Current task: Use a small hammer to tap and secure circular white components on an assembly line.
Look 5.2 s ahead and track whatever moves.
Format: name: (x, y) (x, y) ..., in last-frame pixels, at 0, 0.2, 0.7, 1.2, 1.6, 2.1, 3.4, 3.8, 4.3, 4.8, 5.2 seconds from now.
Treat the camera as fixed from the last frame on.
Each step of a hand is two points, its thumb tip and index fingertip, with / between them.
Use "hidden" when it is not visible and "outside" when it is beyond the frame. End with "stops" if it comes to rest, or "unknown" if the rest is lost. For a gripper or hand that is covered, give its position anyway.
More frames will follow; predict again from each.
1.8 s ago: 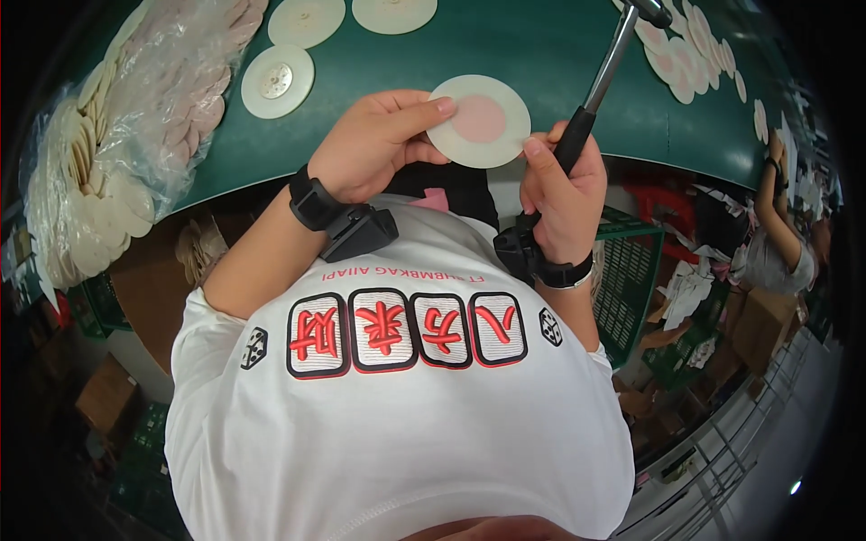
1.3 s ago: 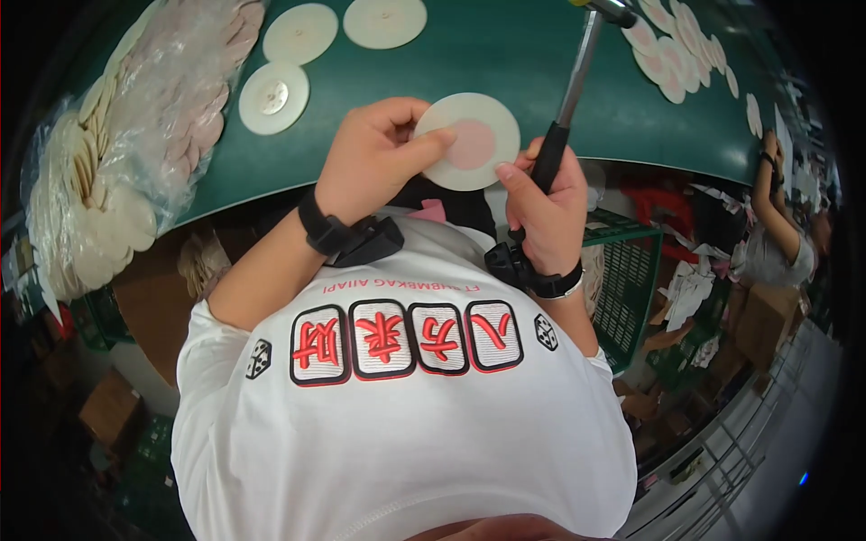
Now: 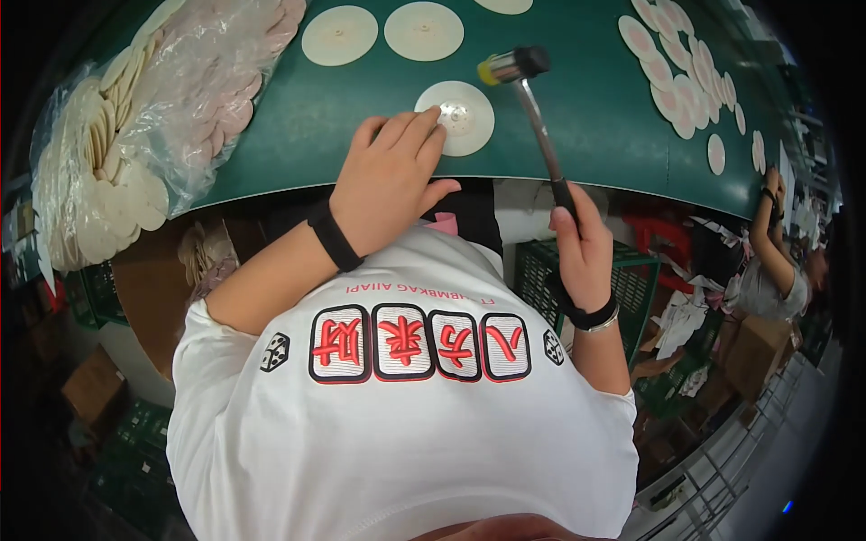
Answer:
small hammer with yellow and black head: (540, 135) (553, 151) (527, 153) (564, 153) (523, 162) (568, 154) (524, 157) (533, 149) (522, 156) (565, 151) (529, 162)
left hand: (445, 186)/(444, 128) (442, 183)/(442, 130) (439, 182)/(444, 131) (457, 198)/(454, 140) (456, 204)/(455, 146) (441, 184)/(442, 131) (446, 187)/(447, 130) (441, 182)/(443, 128) (444, 191)/(448, 135) stops
right hand: (561, 212)/(561, 185) (551, 223)/(560, 189) (538, 218)/(544, 184) (558, 224)/(570, 191) (538, 229)/(545, 199) (557, 222)/(571, 190) (542, 219)/(551, 188) (551, 216)/(562, 183) (544, 223)/(555, 191) (552, 216)/(563, 185) (550, 228)/(560, 197)

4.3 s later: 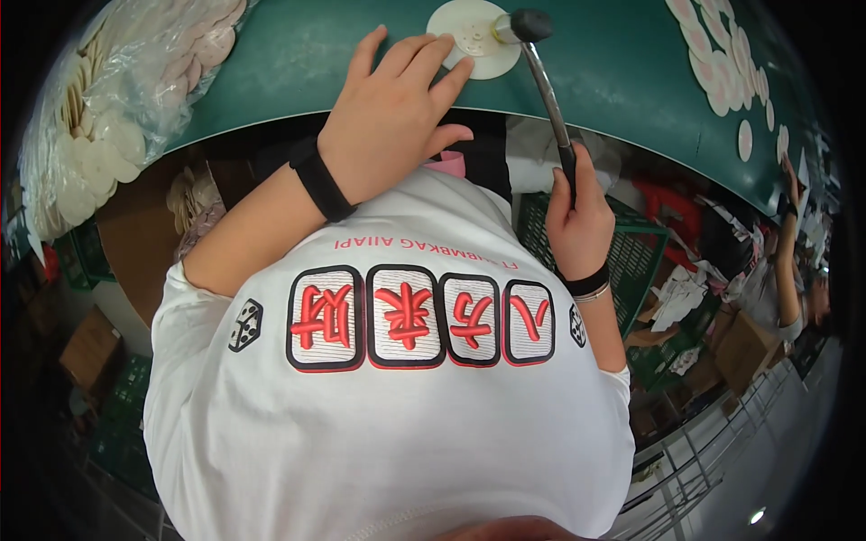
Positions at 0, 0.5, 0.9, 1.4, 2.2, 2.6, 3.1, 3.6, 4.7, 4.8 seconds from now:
small hammer with yellow and black head: (549, 101) (601, 103) (558, 109) (589, 111) (627, 63) (617, 71) (618, 76) (776, 177) (518, 72) (503, 60)
white disc with pink center: (474, 38) (487, 51) (484, 48) (476, 79) (499, 83) (496, 97) (506, 95) (746, 148) stops
white disc with pink center: outside outside outside outside outside outside outside outside (372, 31) (371, 31)
left hand: (458, 130)/(468, 67) (458, 124)/(470, 64) (453, 126)/(472, 70) (436, 111)/(469, 87) (463, 59)/(477, 71) (478, 87)/(488, 94) (485, 79)/(493, 85) (397, 53)/(412, 36) (386, 123)/(370, 58) (383, 124)/(370, 58)
right hand: (568, 178)/(584, 145) (577, 172)/(595, 140) (574, 185)/(589, 152) (560, 192)/(574, 166) (551, 110)/(568, 98) (541, 120)/(558, 106) (544, 125)/(561, 112) (752, 142)/(748, 146) (558, 160)/(563, 125) (547, 149)/(554, 112)

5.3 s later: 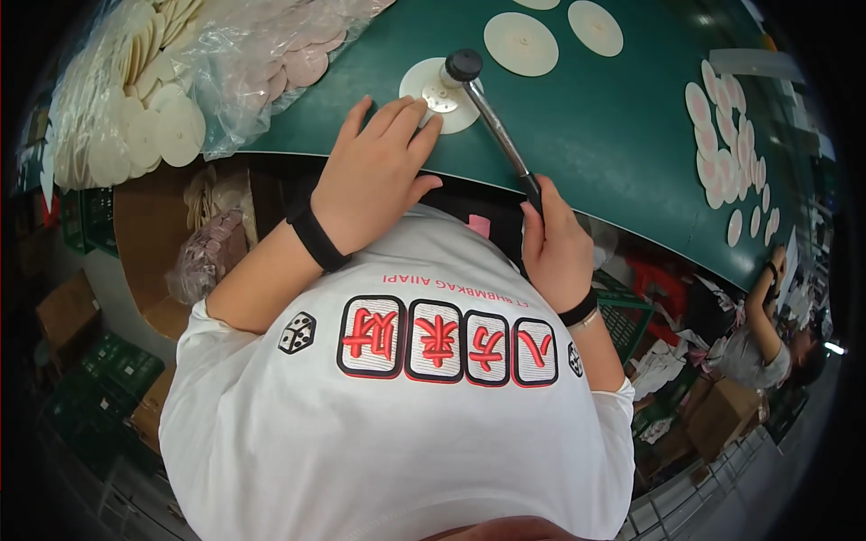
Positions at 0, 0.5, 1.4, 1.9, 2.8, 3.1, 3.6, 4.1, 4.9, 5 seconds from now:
small hammer with yellow and black head: (498, 133) (483, 123) (502, 131) (552, 129) (561, 141) (543, 154) (531, 146) (515, 162) (612, 119) (616, 122)
white disc with pink center: (440, 95) (438, 92) (435, 87) (454, 96) (465, 107) (464, 106) (466, 113) (465, 115) (544, 175) (550, 178)
left hand: (429, 178)/(442, 118) (435, 182)/(442, 123) (422, 160)/(419, 102) (435, 172)/(435, 113) (441, 174)/(445, 117) (443, 176)/(447, 123) (441, 179)/(445, 121) (428, 175)/(447, 131) (482, 127)/(490, 129) (496, 135)/(503, 132)
right hand: (538, 209)/(549, 174) (523, 201)/(535, 167) (522, 206)/(538, 178) (544, 201)/(558, 170) (548, 217)/(559, 186) (541, 223)/(560, 191) (551, 219)/(564, 185) (541, 240)/(553, 208) (542, 181)/(557, 181) (547, 182)/(562, 182)

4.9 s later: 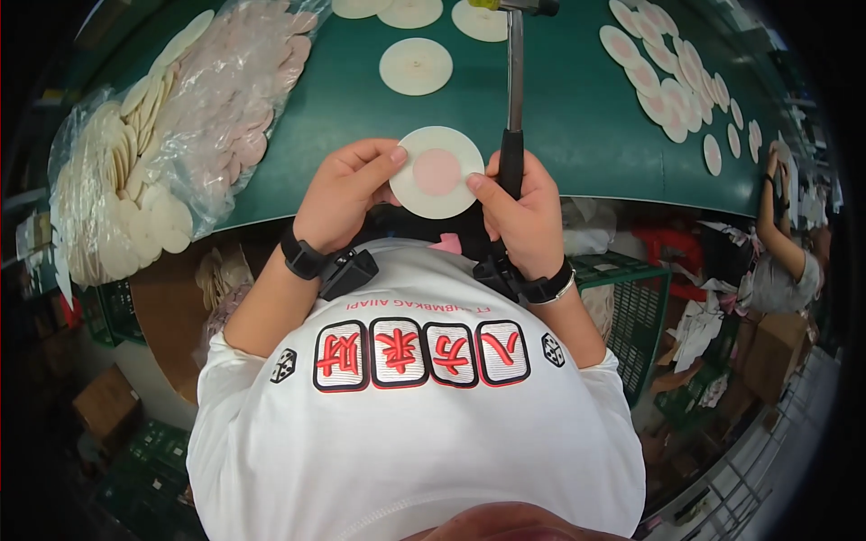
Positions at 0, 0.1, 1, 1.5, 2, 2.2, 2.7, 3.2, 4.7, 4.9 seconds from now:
small hammer with yellow and black head: (514, 95) (522, 96) (722, 169) (668, 133) (628, 104) (635, 113) (627, 109) stops
white disc with pink center: (437, 172) (442, 173) (710, 145) (712, 154) stops
white disc with pink center: (415, 66) (415, 66) (415, 66) (415, 66) (414, 68) (420, 89) (399, 159) (357, 150) stops
white disc with pink center: (410, 8) (410, 8) (410, 8) (410, 8) (408, 4) (415, 29) (459, 129) stops
white disc with pink center: (480, 19) (480, 19) (480, 19) (480, 19) (480, 19) (480, 19) (480, 19) (480, 19) (453, 28) (528, 114)
left hand: (399, 152)/(414, 150) (414, 154)/(426, 149) (344, 168)/(351, 144) (373, 174)/(384, 149) (424, 74)/(414, 24) (422, 109)/(421, 52) (396, 196)/(402, 129) (393, 178)/(391, 114) (473, 87)/(454, 52) (514, 174)/(515, 129)
right hand: (470, 179)/(487, 173) (477, 178)/(493, 173) (706, 143)/(701, 144) (641, 154)/(634, 151) (605, 137)/(600, 135) (607, 140)/(602, 141) (603, 140)/(600, 142) (603, 140)/(601, 142) (598, 137)/(597, 141) (597, 135)/(595, 140)

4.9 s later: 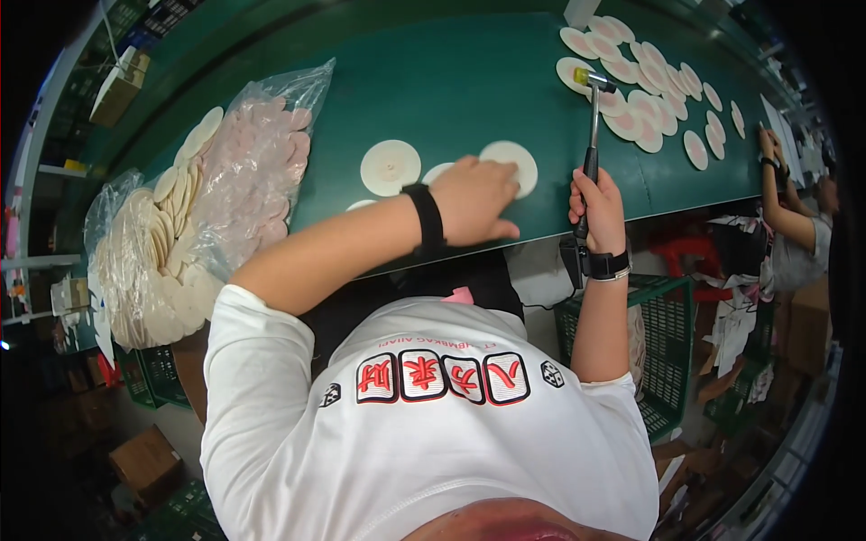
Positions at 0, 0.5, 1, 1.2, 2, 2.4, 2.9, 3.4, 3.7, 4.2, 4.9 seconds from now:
small hammer with yellow and black head: (593, 138) (601, 134) (577, 218) (580, 219) (570, 215) (563, 217) (614, 205) (595, 226) (572, 217) (583, 215) (588, 215)
white disc with pink center: (507, 169) (512, 203) (524, 192) (526, 190) (527, 190) (529, 189) (536, 194) (537, 193) (534, 196) stops
left hand: (506, 227)/(501, 184) (489, 268)/(514, 226) (512, 262)/(524, 213) (510, 262)/(516, 216) (501, 259)/(517, 213) (503, 261)/(519, 214) (514, 256)/(517, 208) (505, 253)/(517, 204) (525, 279)/(531, 229) (514, 259)/(525, 206) (521, 241)/(523, 198)
right hand: (576, 171)/(576, 175) (584, 179)/(580, 182) (590, 282)/(595, 264) (591, 285)/(599, 262) (589, 277)/(597, 251) (580, 272)/(586, 249) (604, 273)/(616, 251) (591, 287)/(602, 265) (584, 275)/(592, 255) (594, 278)/(604, 256) (594, 276)/(603, 253)

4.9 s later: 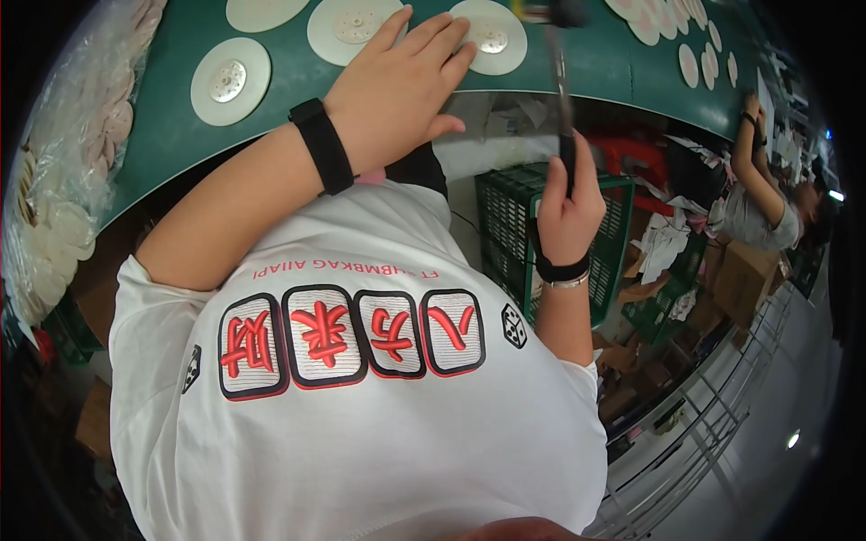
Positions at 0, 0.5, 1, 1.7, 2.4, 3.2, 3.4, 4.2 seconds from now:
small hammer with yellow and black head: (563, 84) (546, 93) (533, 76) (565, 106) (589, 103) (616, 77) (679, 76) (519, 55)
white disc with pink center: (356, 26) (356, 26) (356, 26) (356, 26) (356, 26) (356, 26) (356, 26) (373, 21)
white disc with pink center: (487, 37) (492, 39) (477, 35) (480, 42) (475, 60) (493, 90) (604, 43) hidden
left hand: (467, 95)/(486, 36) (463, 126)/(475, 51) (462, 98)/(474, 37) (461, 100)/(475, 40) (435, 101)/(458, 52) (457, 73)/(472, 83) (439, 99)/(453, 85) (385, 110)/(383, 37)
right hand: (558, 160)/(574, 135) (543, 162)/(560, 137) (538, 146)/(554, 119) (547, 170)/(566, 145) (531, 164)/(538, 157) (554, 103)/(564, 105) (637, 71)/(634, 82) (540, 149)/(549, 115)

